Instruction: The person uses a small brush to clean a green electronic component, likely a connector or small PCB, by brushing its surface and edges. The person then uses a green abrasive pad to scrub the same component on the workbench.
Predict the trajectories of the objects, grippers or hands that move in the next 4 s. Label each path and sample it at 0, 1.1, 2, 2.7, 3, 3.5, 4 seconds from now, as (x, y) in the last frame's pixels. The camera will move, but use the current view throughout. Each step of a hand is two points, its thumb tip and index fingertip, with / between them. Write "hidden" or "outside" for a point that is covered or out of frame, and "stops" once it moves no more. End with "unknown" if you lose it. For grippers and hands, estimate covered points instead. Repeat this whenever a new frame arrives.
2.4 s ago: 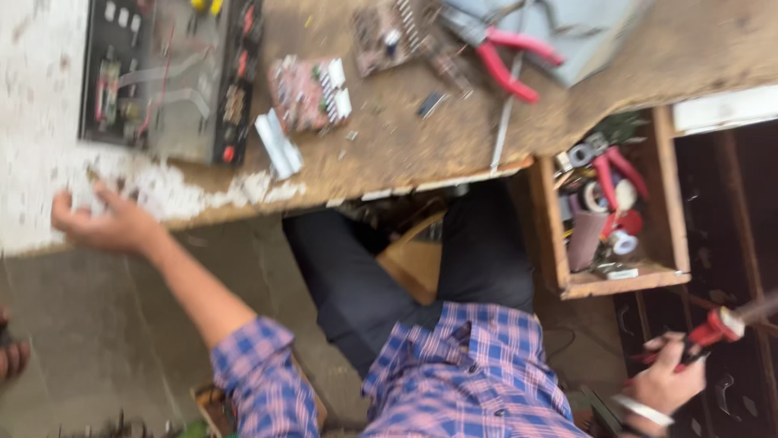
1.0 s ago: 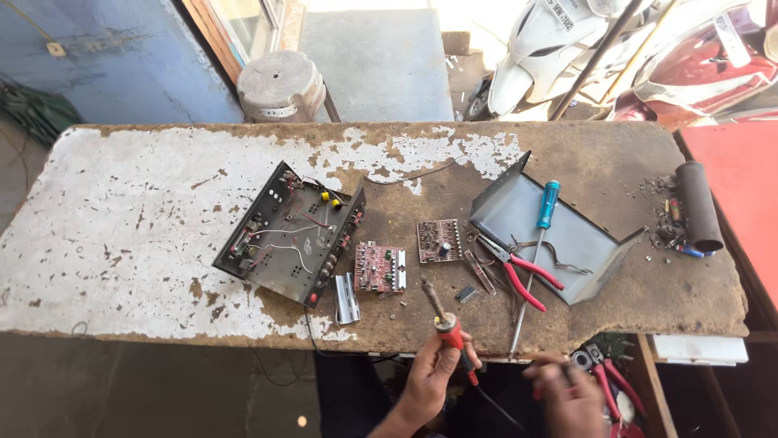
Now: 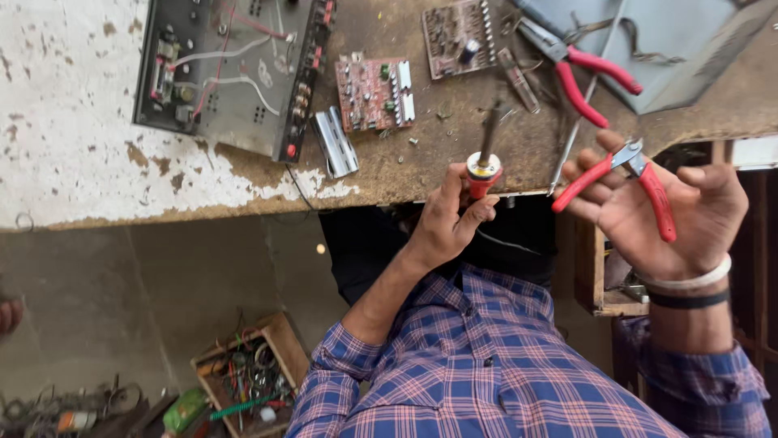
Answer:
red-handled soldering iron: (483, 170) (463, 199) (463, 190) stops
small red-handled wire cutters: (630, 173) (512, 137) (511, 121) (521, 133) (513, 125) (516, 121) (526, 135)
left hand: (493, 196)/(482, 171) (443, 203)/(471, 222) (446, 196)/(474, 202) stops
right hand: (686, 174)/(604, 139) (531, 144)/(519, 122) (524, 132)/(503, 95) (538, 137)/(540, 134) (526, 140)/(512, 105) (524, 130)/(511, 95) (535, 144)/(534, 135)

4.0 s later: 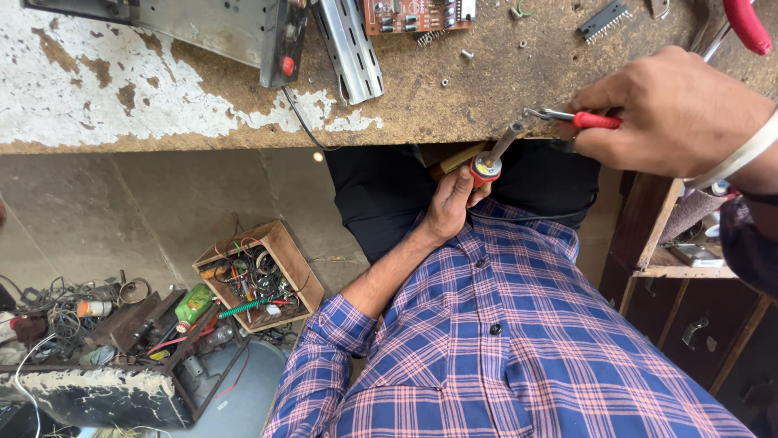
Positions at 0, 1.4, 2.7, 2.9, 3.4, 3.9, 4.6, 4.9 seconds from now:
small red-handled wire cutters: (581, 119) (572, 113) (569, 114) (571, 111) (577, 113) (576, 112) (599, 94) (583, 113)
right hand: (591, 137)/(590, 118) (585, 123)/(578, 77) (578, 138)/(564, 75) (586, 122)/(586, 67) (593, 127)/(596, 74) (585, 122)/(587, 89) (609, 112)/(608, 70) (589, 123)/(584, 80)

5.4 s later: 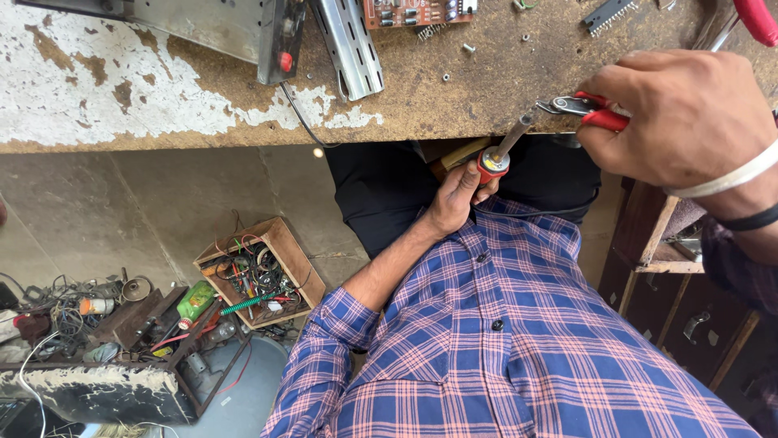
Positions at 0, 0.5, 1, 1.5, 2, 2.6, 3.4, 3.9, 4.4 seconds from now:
small red-handled wire cutters: (587, 109) (588, 108) (653, 83) (586, 106) (583, 108) (584, 112) (584, 110) (696, 64) hidden
left hand: (470, 168)/(497, 184) (469, 168)/(499, 183) (472, 172)/(504, 174) (478, 172)/(505, 167) (475, 172)/(503, 168) (476, 175)/(503, 173) (475, 171)/(501, 168) (474, 170)/(502, 174) (475, 165)/(500, 176)
right hand: (594, 119)/(598, 91) (598, 128)/(605, 130) (639, 92)/(648, 61) (602, 117)/(584, 66) (594, 124)/(586, 80) (591, 128)/(587, 74) (589, 125)/(603, 94) (683, 91)/(662, 70) outside

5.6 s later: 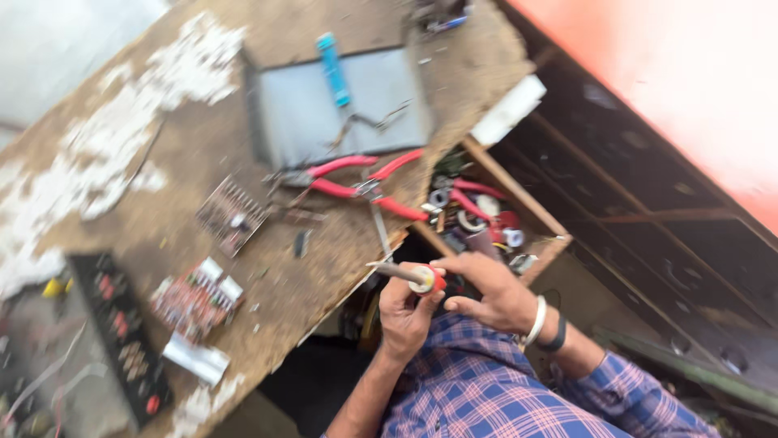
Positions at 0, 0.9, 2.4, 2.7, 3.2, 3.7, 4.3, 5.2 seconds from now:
red-handled soldering iron: (422, 280) (627, 79) hidden hidden hidden hidden hidden hidden
left hand: (443, 293)/(440, 285) (438, 297)/(438, 286) outside (187, 429)/(205, 430) (198, 423)/(210, 428) (209, 424)/(229, 431) (210, 434)/outside (211, 416)/(230, 428)
right hand: (450, 305)/(443, 267) (653, 109)/(644, 117) (451, 292)/(452, 283) (423, 266)/(431, 262) (441, 246)/(451, 244) (448, 253)/(457, 251) (440, 272)/(446, 267) (433, 258)/(436, 252)

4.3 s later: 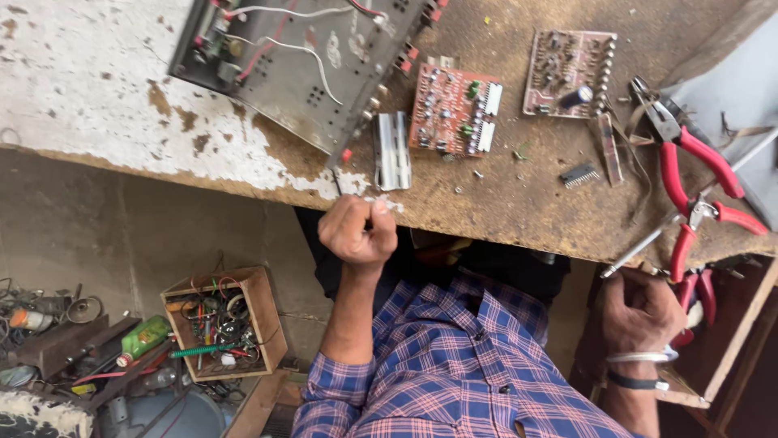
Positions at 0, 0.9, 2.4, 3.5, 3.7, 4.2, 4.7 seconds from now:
narrow green circuit board strip: (609, 150) (609, 150) (630, 131) (547, 210) (544, 209) (548, 213) (540, 192)
left hand: (376, 197)/(371, 216) (395, 186)/(386, 208) (614, 134)/(628, 119) (555, 222)/(564, 198) (555, 221)/(564, 199) (562, 215)/(560, 205) (561, 204)/(564, 194)
right hand: (615, 273)/(624, 275) (676, 277)/(680, 274) (589, 215)/(597, 200) (578, 224)/(594, 204) (578, 225)/(593, 205) (586, 229)/(604, 209) outside

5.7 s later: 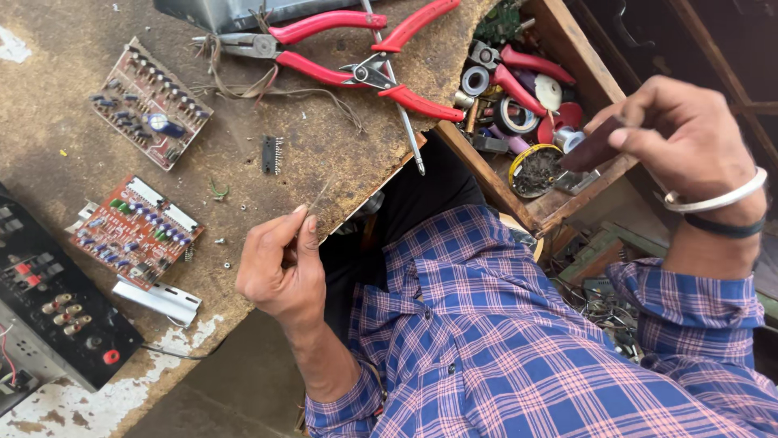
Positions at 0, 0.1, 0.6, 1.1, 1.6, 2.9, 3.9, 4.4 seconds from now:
narrow green circuit board strip: (314, 201) (314, 198) (300, 204) (295, 214) (286, 199) (292, 197) (291, 199) (285, 202)
green and maroon abrasive pad: (593, 146) (604, 136) (590, 112) (477, 150) (300, 233) (243, 259) (238, 238) (239, 228)
left hand: (314, 215)/(300, 209) (312, 214)/(296, 207) (299, 223)/(285, 212) (293, 238)/(260, 226) (344, 245)/(286, 231) (326, 242)/(303, 227) (323, 245)/(302, 229) (319, 243)/(295, 231)
right hand: (613, 134)/(629, 139) (624, 122)/(638, 128) (617, 66)/(608, 81) (499, 147)/(493, 132) (327, 223)/(307, 218) (285, 224)/(280, 228) (294, 216)/(273, 220) (303, 215)/(274, 219)

